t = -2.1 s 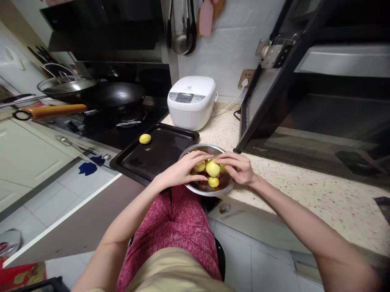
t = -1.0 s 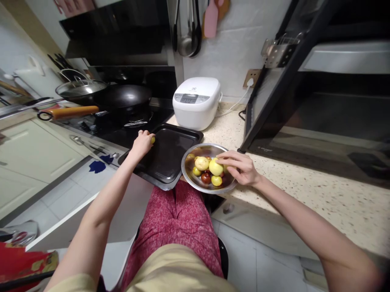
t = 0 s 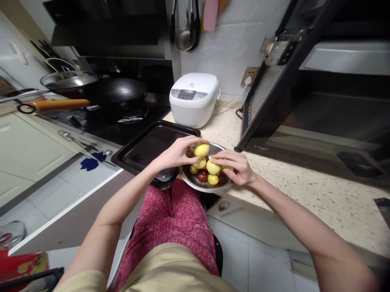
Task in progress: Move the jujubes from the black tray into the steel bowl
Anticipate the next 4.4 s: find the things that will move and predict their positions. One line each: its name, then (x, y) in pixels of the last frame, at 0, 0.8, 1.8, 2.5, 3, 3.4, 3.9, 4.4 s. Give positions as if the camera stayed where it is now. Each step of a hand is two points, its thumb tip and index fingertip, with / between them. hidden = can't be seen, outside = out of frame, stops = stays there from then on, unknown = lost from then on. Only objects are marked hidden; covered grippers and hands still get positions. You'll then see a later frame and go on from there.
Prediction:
steel bowl: (207, 167) (207, 167) (207, 167) (207, 167) (207, 167) (204, 165) (204, 164) (188, 147)
large oval yellow jujube: (202, 149) (206, 154) (206, 152) (206, 152) (206, 152) (206, 152) (205, 151) (182, 136)
large pale yellow jujube: (200, 163) (200, 163) (200, 163) (200, 163) (200, 163) (200, 163) (199, 162) (182, 148)
large yellow-green jujube: (213, 166) (213, 166) (213, 166) (213, 166) (213, 166) (213, 166) (213, 163) (197, 143)
left hand: (201, 159)/(210, 144) (200, 175)/(219, 151) (198, 179)/(208, 143) (182, 181)/(186, 171) (174, 192)/(179, 183) (156, 190)/(159, 181) (161, 195)/(161, 173) (165, 187)/(159, 161)
right hand: (223, 171)/(211, 162) (224, 164)/(212, 157) (228, 161)/(215, 156) (231, 158)/(218, 154) (250, 159)/(238, 160) (235, 160)/(232, 167) (224, 170)/(223, 174) (212, 147)/(211, 151)

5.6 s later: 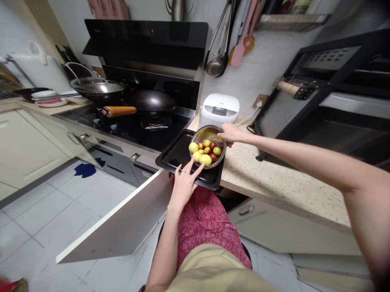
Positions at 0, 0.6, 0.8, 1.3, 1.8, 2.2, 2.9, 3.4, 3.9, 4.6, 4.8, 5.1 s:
steel bowl: (208, 147) (212, 146) (215, 146) (222, 137) (252, 162) (250, 175) (239, 175) (245, 176) stops
large oval yellow jujube: (193, 148) (180, 160) stops
large yellow-green jujube: (205, 160) (201, 165) (206, 170) stops
left hand: (195, 180)/(204, 164) (195, 181)/(203, 165) (196, 181)/(203, 166) (195, 182)/(203, 165) (208, 189)/(206, 167) (212, 181)/(215, 166) (214, 164)/(212, 162) (213, 165)/(212, 160) (248, 175)/(244, 165) (250, 195)/(247, 182) (252, 199)/(249, 185) (251, 198)/(249, 187)
right hand: (219, 137)/(220, 142) (221, 135)/(224, 140) (224, 134)/(227, 139) (230, 126)/(232, 126) (272, 161)/(276, 165) (268, 177)/(275, 183) (257, 173)/(258, 179) (254, 162)/(245, 158) (250, 176)/(242, 169) (246, 176)/(241, 175) (244, 177)/(241, 177) (246, 174)/(242, 174)

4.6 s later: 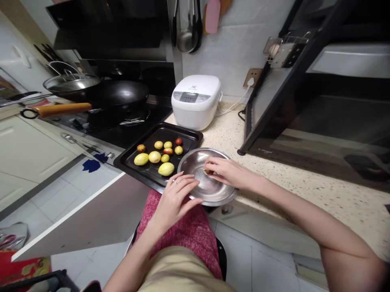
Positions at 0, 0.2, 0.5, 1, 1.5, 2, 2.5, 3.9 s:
mottled brown-yellow jujube: (208, 171) (209, 172) (211, 171) (214, 170) (215, 169) (215, 170) (215, 170) (216, 181)
orange-brown jujube: (141, 148) (141, 148) (141, 148) (141, 148) (142, 147) (143, 145) (150, 137) hidden
left hand: (202, 200)/(202, 184) (204, 205)/(204, 188) (204, 204)/(205, 190) (195, 195)/(198, 182) (139, 150)/(149, 147) (140, 149)/(149, 146) (155, 142)/(154, 135) (200, 193)/(205, 183)
right hand: (211, 175)/(205, 174) (212, 176)/(208, 176) (215, 172)/(210, 172) (216, 173)/(213, 175) (217, 171)/(215, 172) (215, 168)/(214, 169) (213, 164)/(208, 164) (219, 182)/(214, 186)

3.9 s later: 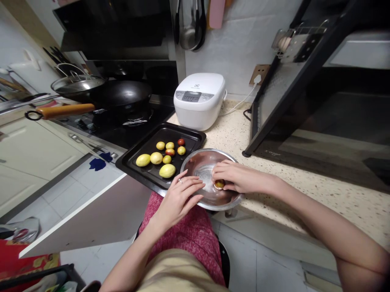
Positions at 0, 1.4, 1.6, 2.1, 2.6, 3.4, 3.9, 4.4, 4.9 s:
small yellow-green jujube: (181, 150) (184, 148) (198, 163) (210, 169) stops
dark red jujube: (181, 142) (181, 142) (181, 142) (181, 142) (181, 142) (183, 142) (192, 153) (198, 171) (201, 171)
left hand: (202, 197)/(207, 187) (185, 154)/(189, 149) (198, 168)/(201, 162) (209, 175)/(210, 170) (208, 173)/(210, 170) (180, 147)/(184, 145) (191, 156)/(195, 153) (196, 175)/(197, 173) (199, 174)/(202, 170)
right hand: (222, 186)/(217, 190) (217, 186)/(213, 183) (218, 182)/(216, 181) (219, 177)/(217, 179) (219, 180)/(215, 180) (218, 179)/(214, 179) (217, 179)/(213, 179) (213, 183)/(203, 181) (214, 180)/(204, 176)

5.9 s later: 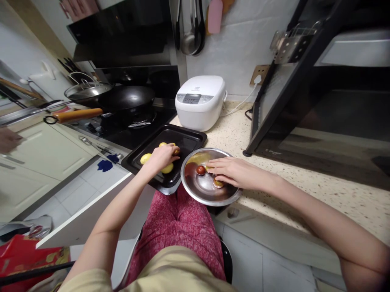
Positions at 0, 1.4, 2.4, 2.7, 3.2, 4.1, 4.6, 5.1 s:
red and yellow jujube: (176, 151) (204, 180) (199, 178) stops
small golden jujube: (163, 145) (163, 145) (163, 145) (163, 145) (163, 145) (163, 145) (163, 147) (160, 138)
left hand: (178, 157)/(178, 154) (203, 198)/(201, 183) (203, 204)/(204, 194) (204, 204)/(206, 195) (206, 204)/(208, 196) (189, 188)/(191, 178) (163, 149)/(167, 145) (165, 142)/(164, 136)
right hand: (214, 177)/(202, 173) (206, 188)/(200, 180) (204, 182)/(197, 180) (204, 183)/(198, 182) (216, 186)/(213, 188) (236, 192)/(218, 186) (235, 191)/(217, 185) (235, 187)/(217, 182)

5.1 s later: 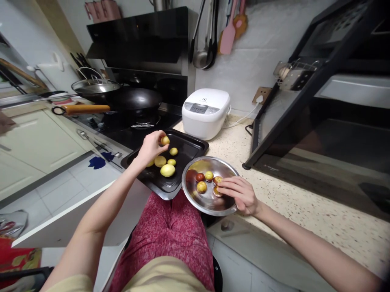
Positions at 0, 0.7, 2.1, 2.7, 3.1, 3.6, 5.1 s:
small golden jujube: (165, 141) (208, 182) (209, 187) (209, 187) (208, 186) (208, 186) hidden
small green jujube: (171, 162) (171, 162) (171, 162) (171, 162) (171, 162) hidden (211, 196)
left hand: (169, 146)/(168, 140) (210, 188)/(218, 181) (205, 185)/(206, 185) (206, 185)/(208, 184) (178, 162)/(176, 159) (175, 168)/(176, 164) (209, 196)/(210, 198)

